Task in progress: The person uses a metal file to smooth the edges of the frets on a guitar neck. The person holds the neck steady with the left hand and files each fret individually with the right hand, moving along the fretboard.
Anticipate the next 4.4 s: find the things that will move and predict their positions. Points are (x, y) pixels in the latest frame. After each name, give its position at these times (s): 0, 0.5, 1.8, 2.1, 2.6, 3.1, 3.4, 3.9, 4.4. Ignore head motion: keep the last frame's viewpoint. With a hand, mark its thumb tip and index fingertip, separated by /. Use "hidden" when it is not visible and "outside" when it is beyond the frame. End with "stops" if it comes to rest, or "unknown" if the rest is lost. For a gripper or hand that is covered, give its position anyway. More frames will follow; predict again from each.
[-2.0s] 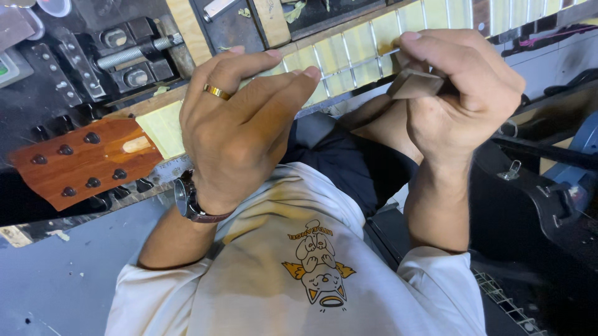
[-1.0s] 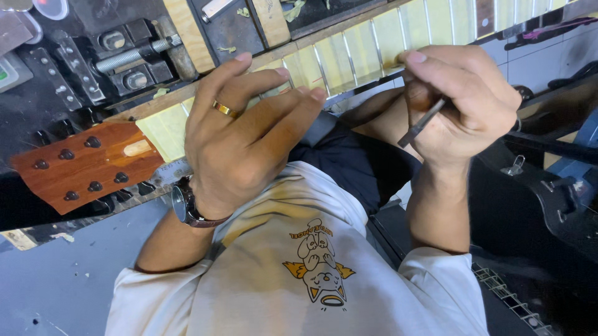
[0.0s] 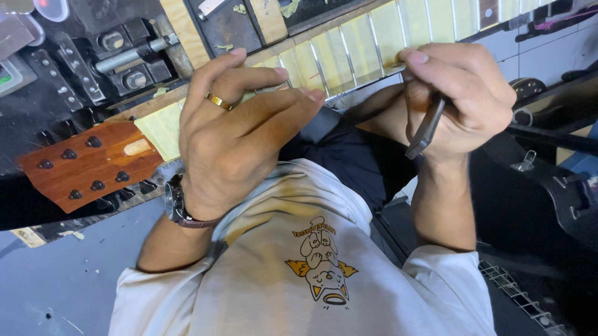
metal fret file with red handle: (427, 124) (432, 126) (403, 80) (401, 88) (403, 90) (429, 153) (430, 138) (367, 113) (369, 120)
longer steel ruler piece: (363, 81) (362, 84) (351, 49) (351, 49) (353, 51) (353, 105) (333, 120) (332, 92) (333, 86)
left hand: (302, 91)/(314, 104) (299, 92)/(312, 105) (277, 65)/(303, 68) (278, 68)/(304, 74) (283, 66)/(305, 76) (309, 96)/(311, 104) (312, 105)/(303, 120) (310, 100)/(305, 113) (321, 99)/(304, 116)
right hand: (409, 82)/(408, 60) (403, 72)/(407, 67) (410, 52)/(406, 19) (417, 51)/(404, 19) (423, 49)/(406, 22) (393, 104)/(397, 101) (411, 188)/(447, 130) (372, 165)/(384, 129) (377, 175)/(379, 139)

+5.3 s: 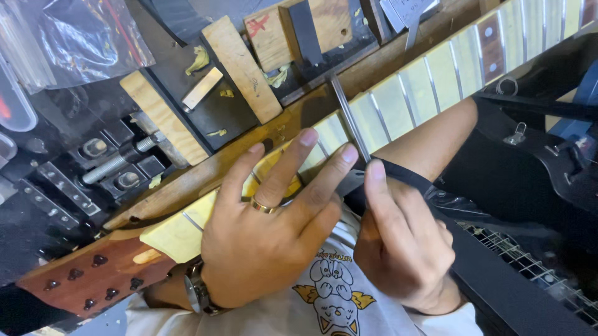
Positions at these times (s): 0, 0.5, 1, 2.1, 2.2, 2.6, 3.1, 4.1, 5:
metal fret file with red handle: (352, 126) (358, 115) (540, 172) (480, 164) (471, 164) (476, 155) (443, 132) (422, 119) (416, 100)
longer steel ruler piece: (350, 182) (356, 186) (377, 157) (369, 143) (370, 140) (374, 141) (369, 138) (352, 137) (350, 126)
left hand: (331, 206)/(328, 202) (338, 210)/(338, 195) (325, 166)/(325, 173) (322, 162)/(322, 185) (319, 160)/(321, 184) (320, 161)/(325, 178) (306, 159)/(321, 175) (308, 151)/(315, 176) (291, 153)/(308, 155)
right hand: (386, 194)/(371, 167) (388, 201)/(391, 165) (416, 135)/(434, 118) (424, 111)/(421, 116) (424, 105)/(424, 115) (426, 110)/(428, 113) (446, 109)/(426, 105) (408, 103)/(417, 103) (415, 101)/(412, 102)

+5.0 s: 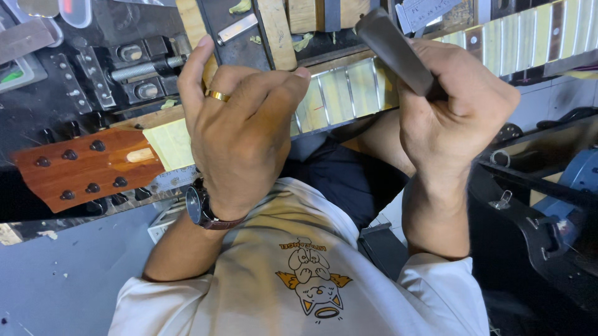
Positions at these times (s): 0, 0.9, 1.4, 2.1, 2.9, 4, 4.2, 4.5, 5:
metal fret file with red handle: (400, 56) (422, 118) (424, 137) (432, 153) (492, 96) (462, 54) (458, 57) (457, 59) (458, 63)
longer steel ruler piece: (344, 63) (358, 102) (358, 107) (359, 112) (392, 91) (378, 54) stops
left hand: (291, 73)/(304, 80) (303, 103)/(310, 119) (300, 102)/(312, 120) (308, 113)/(317, 128) (332, 98)/(349, 104) (316, 69)/(330, 82) (324, 69)/(328, 89) stops
right hand: (399, 56)/(397, 59) (426, 100)/(407, 91) (398, 93)/(403, 98) (406, 103)/(402, 107) (436, 79)/(443, 77) (428, 36)/(454, 78) (432, 35)/(457, 82) (439, 46)/(467, 84) (443, 51)/(487, 94)

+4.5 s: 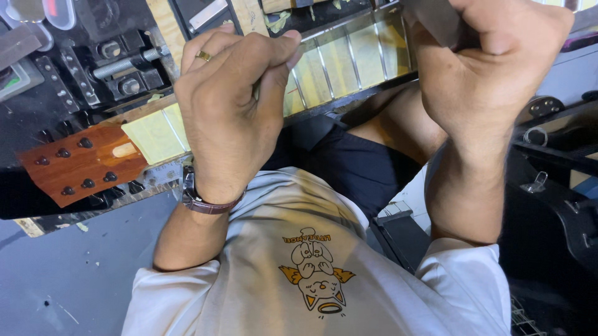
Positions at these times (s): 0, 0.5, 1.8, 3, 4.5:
metal fret file with red handle: (443, 21) (444, 25) outside outside outside
longer steel ruler piece: (349, 23) (349, 24) outside outside outside
left hand: (290, 45)/(289, 68) (286, 44)/(293, 68) (328, 82)/(314, 65) (316, 73)/(311, 61) (323, 75)/(322, 64)
right hand: (423, 8)/(454, 48) (429, 13)/(477, 57) outside outside outside

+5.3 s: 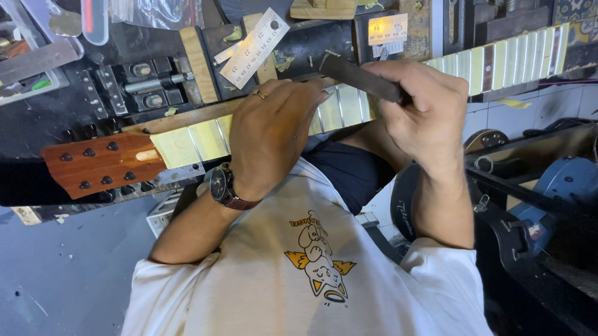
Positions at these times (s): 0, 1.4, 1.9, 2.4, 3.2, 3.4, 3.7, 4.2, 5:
metal fret file with red handle: (366, 79) (355, 102) (359, 112) (358, 116) (368, 137) (367, 136) (370, 145) (371, 148) (380, 151)
shorter steel ruler piece: (333, 88) (351, 88) (353, 97) (352, 100) (356, 117) (355, 117) (356, 123) stops
left hand: (322, 94)/(324, 89) (306, 98)/(313, 108) (319, 106)/(317, 115) (315, 105)/(329, 104) (324, 122)/(334, 120) (326, 121)/(335, 119) (321, 128)/(335, 126) (323, 127)/(334, 127) (326, 134)/(333, 134)
right hand: (383, 83)/(367, 74) (378, 86)/(370, 82) (387, 97)/(372, 90) (391, 105)/(373, 93) (375, 114)/(374, 111) (375, 113)/(374, 109) (376, 120)/(375, 117) (375, 123)/(374, 120) (383, 130)/(375, 124)

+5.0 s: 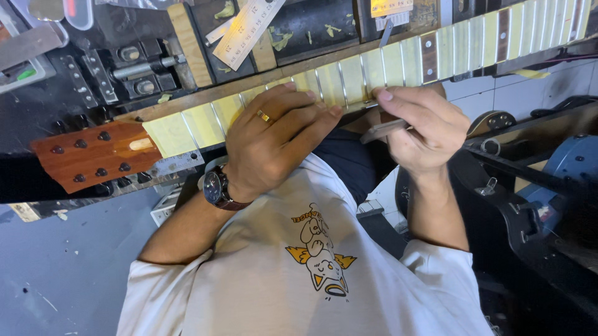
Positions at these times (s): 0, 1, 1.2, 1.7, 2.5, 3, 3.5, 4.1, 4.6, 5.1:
metal fret file with red handle: (386, 130) (385, 132) (383, 135) (385, 146) (355, 116) (380, 122) (360, 141) (368, 132) (367, 97) (368, 142)
shorter steel ruler piece: (360, 105) (360, 107) (360, 108) (343, 139) (340, 122) (341, 120) (341, 122) stops
left hand: (328, 111)/(335, 111) (329, 114)/(337, 112) (334, 118)/(339, 114) (323, 127)/(323, 134) (326, 126)/(320, 130) (329, 127)/(319, 131) (334, 130)/(320, 133) (337, 125)/(329, 125) (335, 125)/(323, 128) (329, 125)/(316, 136)
right hand: (389, 107)/(380, 101) (381, 114)/(381, 100) (385, 114)/(381, 101) (381, 190)/(404, 157) (362, 167)/(364, 142) (374, 168)/(390, 144) (362, 181)/(368, 160) (368, 175)/(381, 155) (373, 153)/(377, 128) (368, 184)/(382, 170)

